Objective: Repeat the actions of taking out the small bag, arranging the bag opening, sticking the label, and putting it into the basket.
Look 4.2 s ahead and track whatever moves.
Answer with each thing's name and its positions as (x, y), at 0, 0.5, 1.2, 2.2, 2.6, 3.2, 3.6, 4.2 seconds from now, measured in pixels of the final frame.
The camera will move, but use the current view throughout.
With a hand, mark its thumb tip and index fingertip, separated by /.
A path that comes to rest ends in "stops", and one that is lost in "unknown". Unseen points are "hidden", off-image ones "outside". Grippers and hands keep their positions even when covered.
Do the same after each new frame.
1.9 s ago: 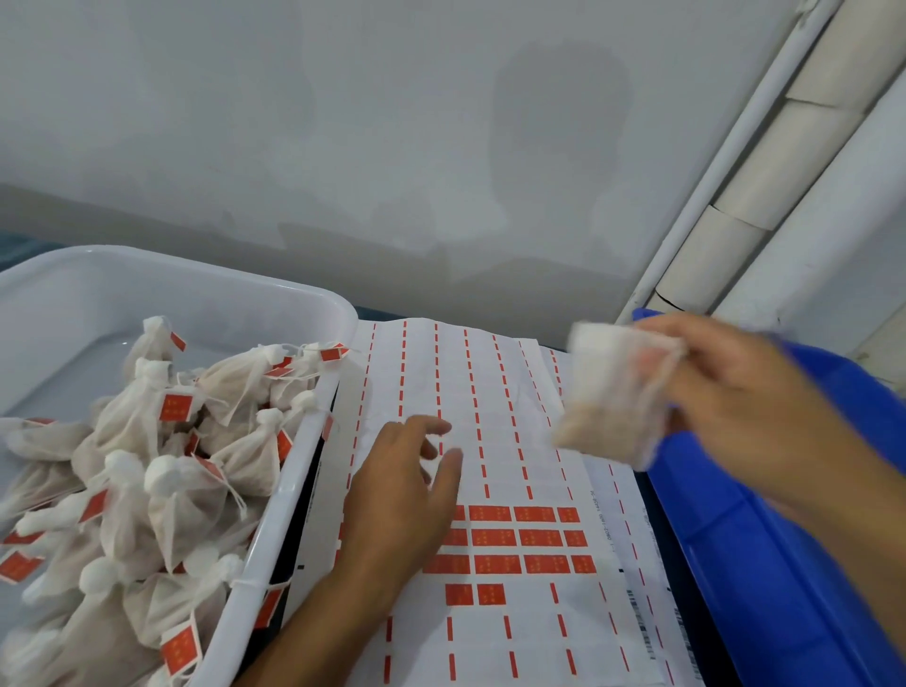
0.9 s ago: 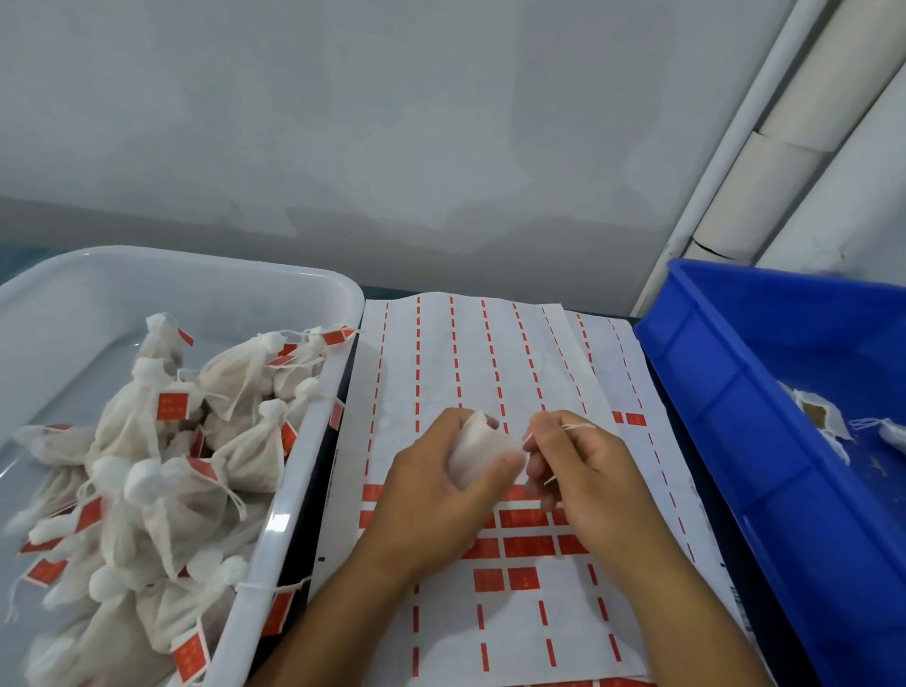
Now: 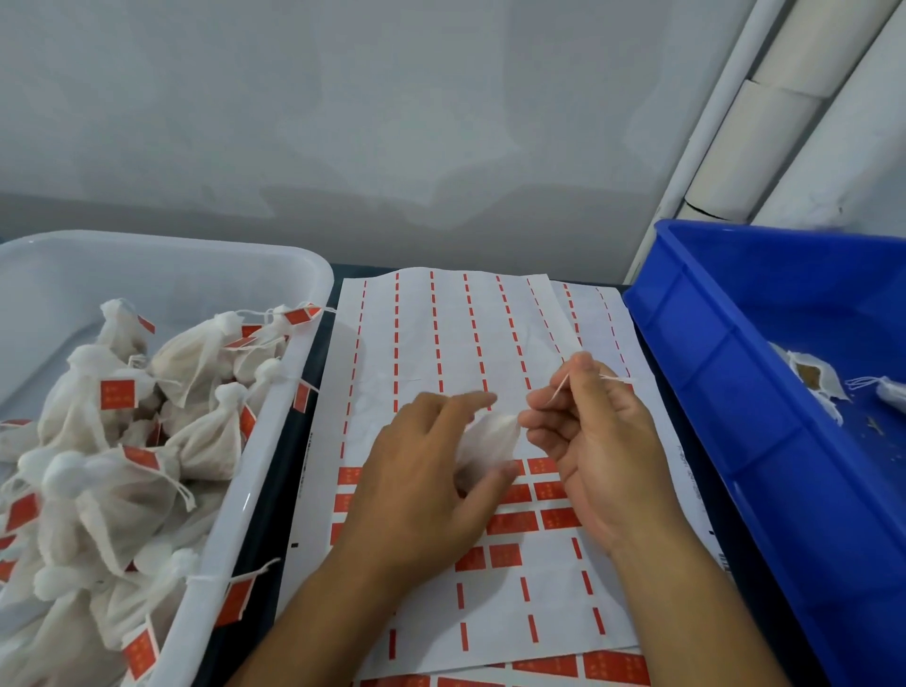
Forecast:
small white drawstring bag: (486, 446) (473, 426) (456, 401) (501, 434) (503, 482) (492, 483) (497, 470) hidden
left hand: (526, 468)/(499, 401) (476, 407)/(526, 470) (429, 391)/(459, 405) (510, 458)/(512, 484) (479, 438)/(505, 483) (466, 413)/(503, 452) (456, 420)/(476, 447) (503, 427)/(516, 451)
right hand: (582, 355)/(544, 384) (537, 370)/(504, 400) (511, 391)/(482, 411) (501, 434)/(481, 438) (494, 436)/(486, 427) (489, 463)/(472, 446) (481, 469)/(464, 427) (506, 437)/(495, 424)

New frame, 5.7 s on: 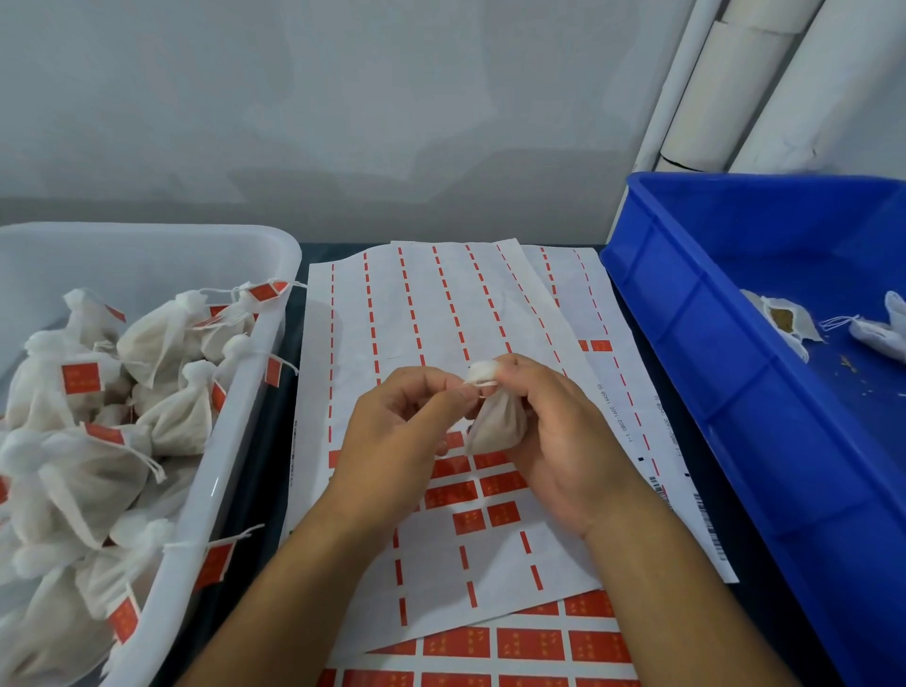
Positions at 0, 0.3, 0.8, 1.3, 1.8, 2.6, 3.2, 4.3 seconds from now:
small white drawstring bag: (494, 414) (493, 418) (498, 419) (487, 417) (474, 413) (411, 406) (401, 405) (405, 395)
white sheet of red labels: (446, 425) (446, 425) (446, 425) (446, 425) (446, 425) (446, 425) (457, 421) (476, 411)
left hand: (466, 374)/(481, 400) (475, 383)/(453, 372) (488, 394)/(485, 370) (468, 394)/(463, 410) (413, 372)/(421, 385) (378, 331)/(416, 332) (408, 363)/(407, 328) (525, 467)/(486, 479)
right hand: (497, 362)/(461, 371) (487, 361)/(457, 360) (490, 359)/(461, 370) (486, 371)/(477, 391) (454, 391)/(466, 374) (513, 364)/(520, 345) (589, 393)/(606, 373) (620, 361)/(554, 359)

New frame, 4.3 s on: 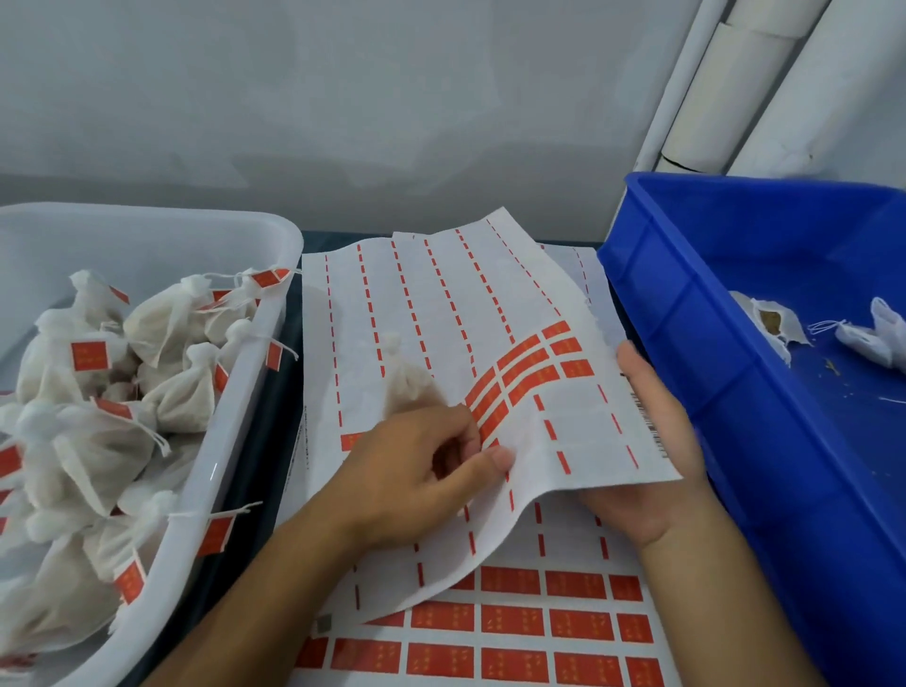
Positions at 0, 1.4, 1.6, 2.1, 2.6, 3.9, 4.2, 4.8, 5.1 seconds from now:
left hand: (510, 451)/(475, 462) (504, 453)/(477, 470) (496, 447)/(485, 470) (497, 448)/(490, 470) (498, 452)/(491, 470) (518, 467)/(478, 470) (508, 452)/(492, 469) (501, 447)/(504, 459) (497, 444)/(495, 466)
right hand: (605, 354)/(544, 351) (537, 405)/(517, 403) (535, 411)/(518, 412) (531, 412)/(513, 411) (530, 414)/(511, 406) (522, 441)/(532, 414) (511, 440)/(530, 402) (528, 438)/(543, 412) (534, 437)/(543, 413)

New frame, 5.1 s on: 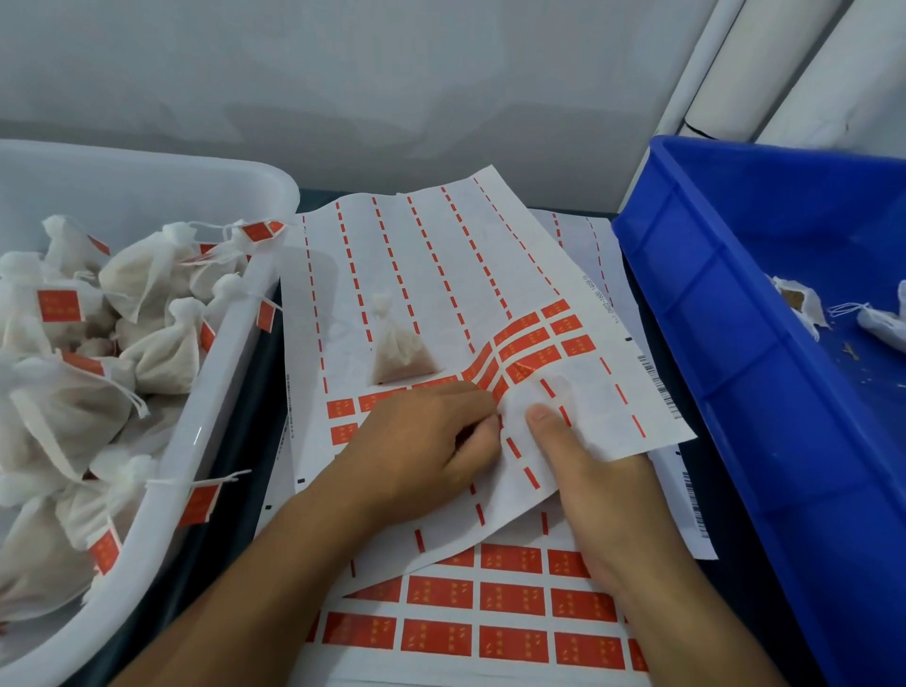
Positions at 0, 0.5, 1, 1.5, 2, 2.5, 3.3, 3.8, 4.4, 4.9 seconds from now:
small white drawstring bag: (398, 347) (398, 347) (398, 347) (398, 347) (398, 347) (398, 347) (398, 347) (436, 377) (460, 407) (476, 432)
red folding sticker label: hidden hidden hidden hidden hidden (461, 362) (501, 341) (517, 335) (513, 338) (479, 367)
left hand: (504, 419)/(499, 442) (508, 416)/(496, 434) (503, 419)/(491, 434) (511, 423)/(501, 431) (488, 393)/(477, 411) (471, 363)/(458, 368) (418, 330)/(391, 286) (470, 371)/(460, 351) (449, 346)/(469, 324) (492, 388)/(519, 339)
right hand: (545, 413)/(554, 388) (548, 407)/(552, 383) (544, 403)/(556, 384) (543, 402)/(553, 390) (559, 433)/(557, 434) (533, 421)/(516, 414) (510, 345)/(526, 342) (527, 340)/(543, 336) (530, 342)/(535, 340) (495, 367)/(516, 356)

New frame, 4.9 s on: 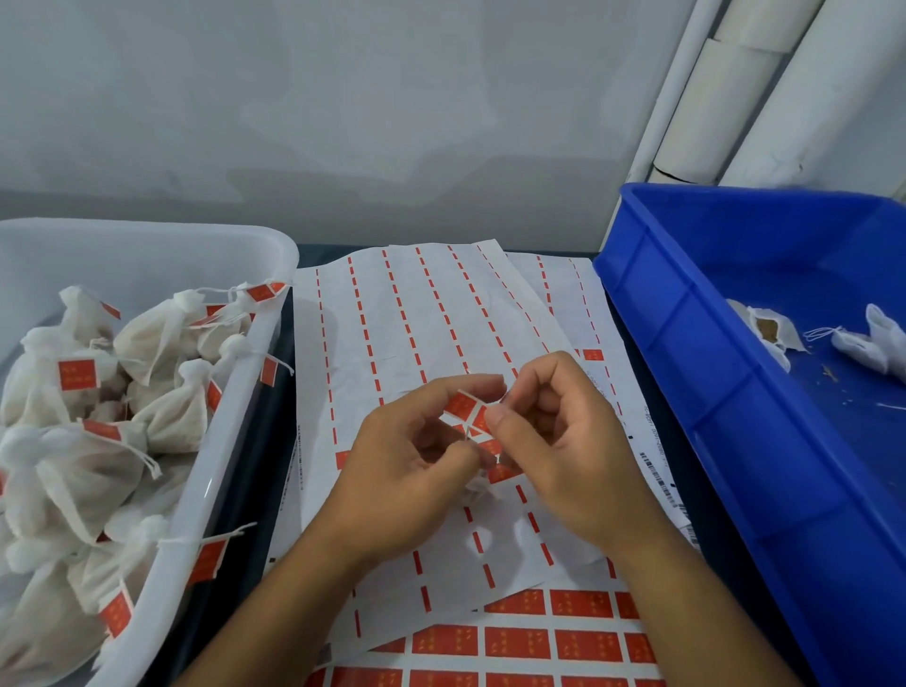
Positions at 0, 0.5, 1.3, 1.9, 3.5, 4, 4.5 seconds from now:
small white drawstring bag: (471, 477) (472, 490) (470, 494) (458, 447) (306, 337) (121, 371) (109, 387)
red folding sticker label: (473, 412) (474, 413) (471, 409) (497, 395) (275, 249) (141, 291) (92, 359)
left hand: (486, 432)/(508, 384) (472, 410)/(509, 391) (485, 412)/(481, 348) (508, 416)/(502, 400) (445, 380)/(416, 367) unknown
right hand: (487, 412)/(506, 401) (485, 413)/(516, 407) (487, 404)/(487, 398) (510, 384)/(531, 373) (280, 220)/(269, 234) (133, 274)/(132, 288) (513, 142)/(514, 146)

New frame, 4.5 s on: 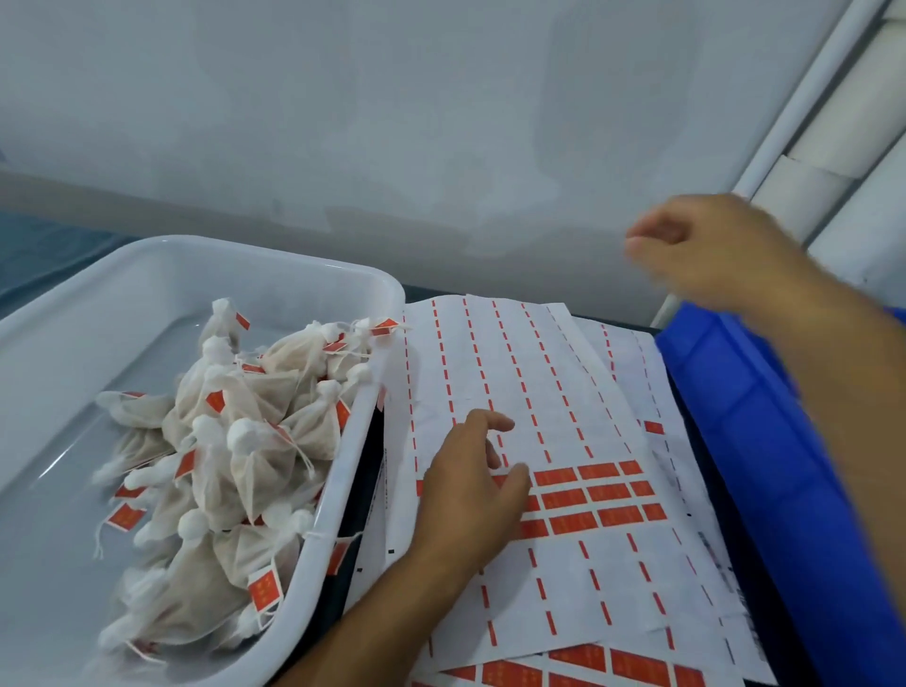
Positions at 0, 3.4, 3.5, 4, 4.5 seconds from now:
small white drawstring bag: hidden (721, 372) (579, 388) (490, 407) (515, 449)
left hand: (538, 460)/(513, 421) (533, 423)/(516, 400) (515, 405)/(516, 379) (481, 393)/(482, 396) (510, 419)/(510, 421)
right hand: (625, 241)/(624, 243) (679, 367)/(648, 373) (553, 392)/(527, 408) (541, 388)/(505, 420) (573, 429)/(557, 454)

